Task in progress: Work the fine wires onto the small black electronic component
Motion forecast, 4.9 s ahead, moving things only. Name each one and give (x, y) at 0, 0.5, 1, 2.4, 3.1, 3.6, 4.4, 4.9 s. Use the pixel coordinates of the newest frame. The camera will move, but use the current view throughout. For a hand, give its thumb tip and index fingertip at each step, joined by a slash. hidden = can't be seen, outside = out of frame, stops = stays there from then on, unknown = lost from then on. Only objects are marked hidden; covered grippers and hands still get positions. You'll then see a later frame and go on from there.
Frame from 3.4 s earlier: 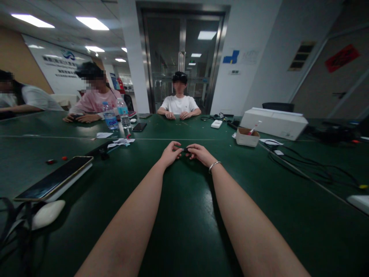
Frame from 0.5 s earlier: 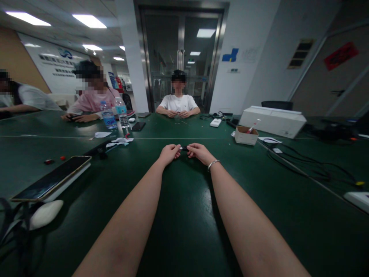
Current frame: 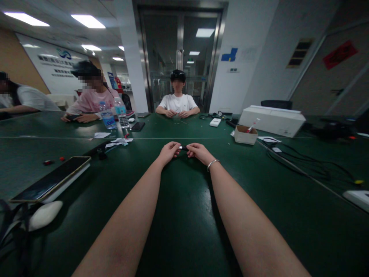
right hand: (186, 147)/(187, 148) (186, 147)/(187, 148) (186, 147)/(187, 148) (186, 149)/(186, 148) (185, 149)/(186, 147) (185, 149)/(186, 148) (186, 147)/(188, 139) (185, 149)/(186, 142)

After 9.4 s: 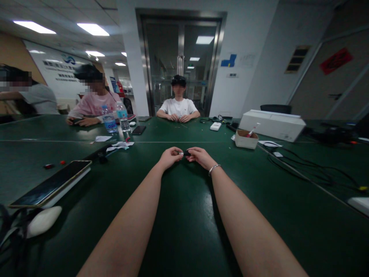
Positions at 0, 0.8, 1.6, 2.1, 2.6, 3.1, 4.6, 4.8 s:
left hand: (184, 156)/(182, 153) (184, 153)/(182, 151) (182, 151)/(180, 154) stops

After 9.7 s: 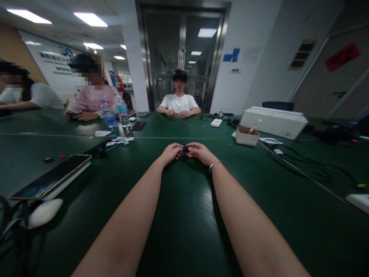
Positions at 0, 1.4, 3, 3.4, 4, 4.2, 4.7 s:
left hand: (181, 147)/(184, 148) (175, 137)/(175, 136) unknown

